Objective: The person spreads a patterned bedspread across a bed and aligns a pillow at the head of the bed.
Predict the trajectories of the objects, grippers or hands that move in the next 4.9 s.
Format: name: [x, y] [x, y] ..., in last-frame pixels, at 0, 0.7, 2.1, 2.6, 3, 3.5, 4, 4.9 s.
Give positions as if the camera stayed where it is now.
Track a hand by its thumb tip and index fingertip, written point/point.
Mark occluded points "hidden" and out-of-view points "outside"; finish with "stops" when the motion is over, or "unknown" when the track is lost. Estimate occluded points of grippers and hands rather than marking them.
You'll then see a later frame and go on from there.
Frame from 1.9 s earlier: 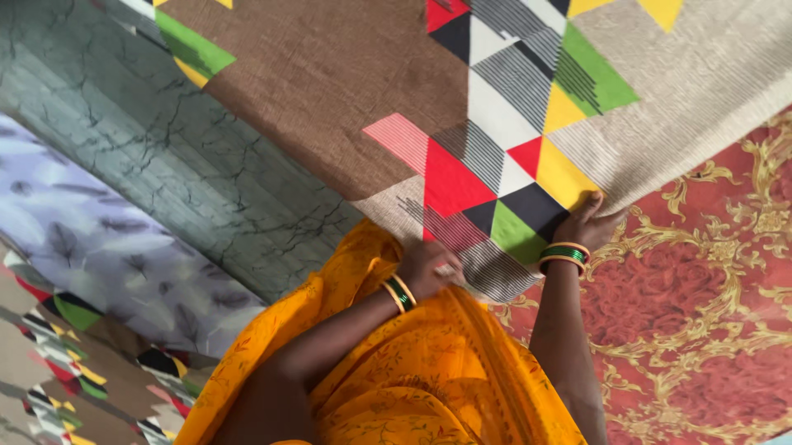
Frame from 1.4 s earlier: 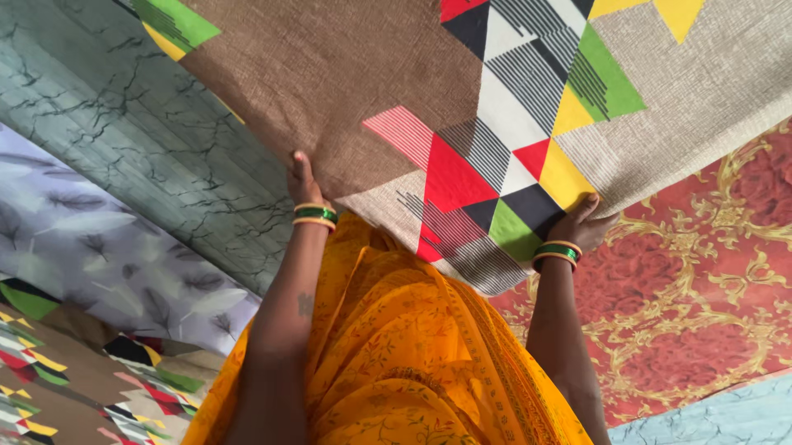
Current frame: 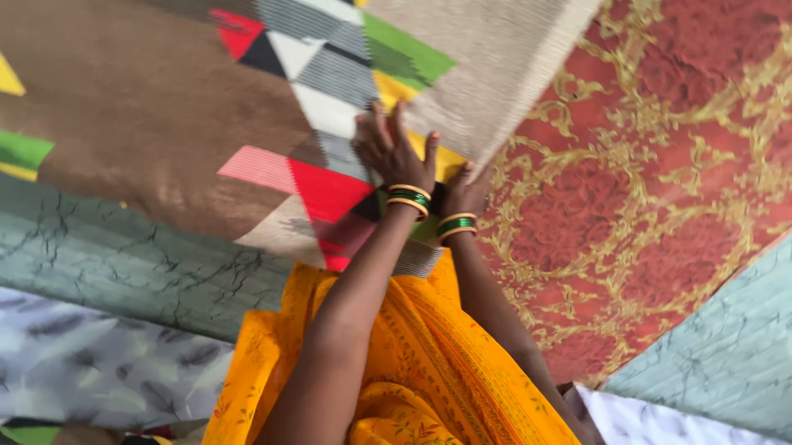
brown geometric-patterned bedspread: [278, 111] [355, 92] [364, 98] [350, 128] [346, 108] [335, 88] [326, 94] [354, 54]
left hand: [439, 131]/[396, 100] [482, 130]/[439, 100] [503, 118]/[451, 97] [502, 118]/[446, 97] [504, 119]/[445, 100] [502, 123]/[443, 104] [503, 135]/[448, 109] [523, 93]/[462, 76]
right hand: [468, 161]/[486, 154] [512, 139]/[499, 138] [543, 63]/[533, 56] [554, 25]/[548, 40] [571, 18]/[572, 12] outside outside outside

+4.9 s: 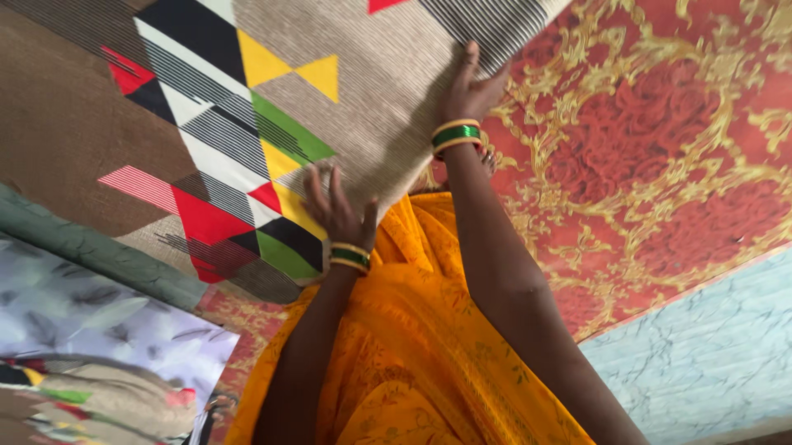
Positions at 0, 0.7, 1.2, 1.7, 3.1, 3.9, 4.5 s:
brown geometric-patterned bedspread: [235, 124] [283, 103] [295, 110] [287, 103] [299, 94] [285, 81] [286, 83]
left hand: [381, 199]/[339, 164] [433, 107]/[396, 75] [432, 110]/[398, 77] [434, 106]/[399, 71] [431, 113]/[396, 77] [434, 110]/[396, 75] [435, 115]/[397, 81]
right hand: [473, 47]/[514, 60] [546, 45]/[552, 39] [579, 4]/outside [606, 5]/[580, 12] [564, 11]/[545, 17] outside outside

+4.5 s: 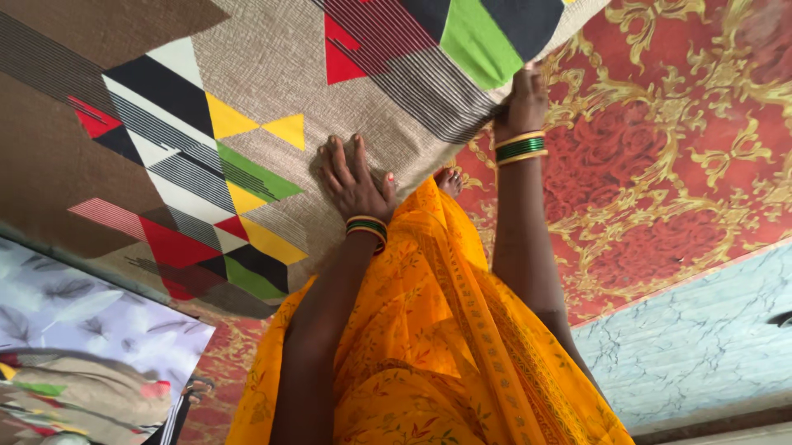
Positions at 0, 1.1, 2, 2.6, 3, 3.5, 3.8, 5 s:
brown geometric-patterned bedspread: [247, 130] [276, 103] [297, 123] [303, 94] [319, 88] [312, 75] [346, 59] outside
left hand: [389, 166]/[354, 133] [396, 167]/[361, 133] [460, 187]/[455, 176] [423, 159]/[428, 157] [418, 166]/[428, 157] [487, 169]/[467, 154] [598, 16]/outside [572, 25]/outside
right hand: [541, 56]/[523, 54] outside outside outside outside outside outside outside

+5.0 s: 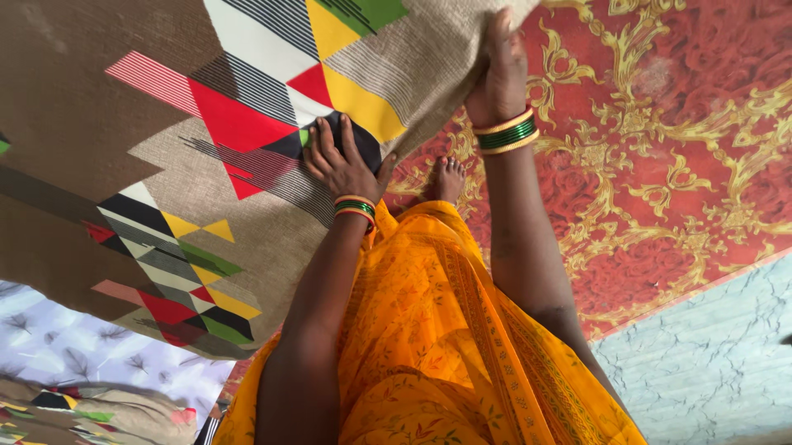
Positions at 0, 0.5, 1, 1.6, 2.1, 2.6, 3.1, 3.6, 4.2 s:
brown geometric-patterned bedspread: [217, 148] [194, 102] [211, 86] [229, 92] [241, 105] [254, 90] [257, 80] [274, 86] [260, 62]
left hand: [395, 152]/[344, 118] [393, 158]/[345, 120] [393, 157]/[346, 120] [392, 158]/[343, 123] [395, 161]/[348, 123] [396, 167]/[355, 128] [395, 162]/[361, 133] [391, 164]/[351, 130] outside
right hand: [500, 22]/[480, 6] [537, 26]/[537, 24] outside outside outside outside outside outside outside

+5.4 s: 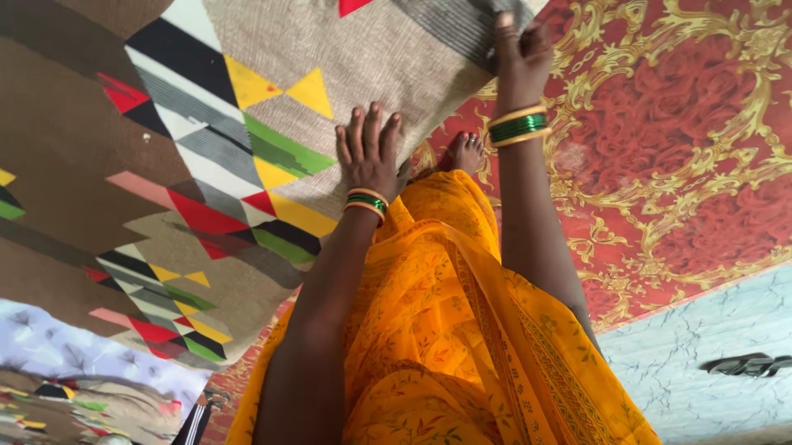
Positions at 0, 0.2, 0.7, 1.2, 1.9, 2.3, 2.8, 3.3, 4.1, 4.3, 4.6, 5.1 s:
brown geometric-patterned bedspread: [217, 155] [227, 144] [231, 135] [224, 121] [225, 124] [233, 122] [213, 87] [231, 62] [252, 88] [302, 72] [255, 63] [262, 52]
left hand: [412, 156]/[394, 113] [408, 162]/[392, 113] [412, 161]/[394, 115] [409, 162]/[394, 115] [409, 164]/[396, 118] [408, 165]/[399, 117] [412, 168]/[402, 120] [415, 167]/[403, 122] [304, 13]/outside unknown
right hand: [512, 19]/[512, 15] [525, 36]/[522, 30] outside outside outside outside outside outside outside outside outside outside

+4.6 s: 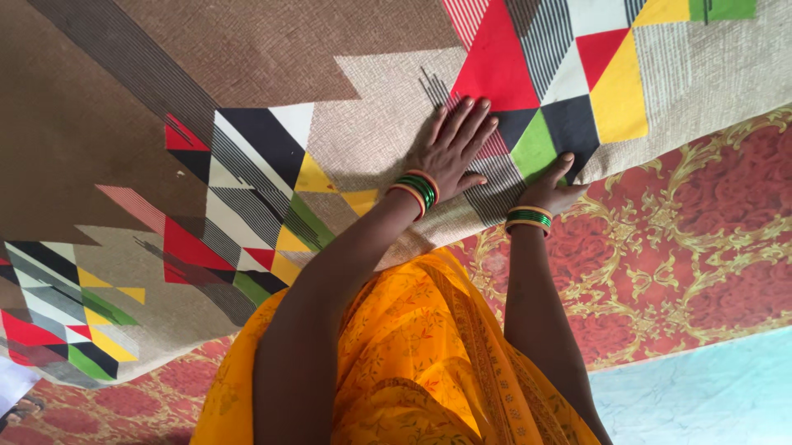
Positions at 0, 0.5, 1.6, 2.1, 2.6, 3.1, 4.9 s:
brown geometric-patterned bedspread: [316, 148] [325, 143] [349, 153] [327, 131] [384, 138] [400, 150] [400, 147]
left hand: [491, 175]/[494, 110] [486, 173]/[493, 116] [522, 166]/[484, 117] [520, 168]/[483, 118] [518, 164]/[480, 115] [518, 164]/[479, 115] [511, 165]/[478, 119]
right hand: [571, 155]/[588, 175] [569, 158]/[587, 179] [560, 157]/[580, 172] [610, 174]/[606, 164] [645, 173]/[634, 156] [673, 168]/[669, 153] unknown

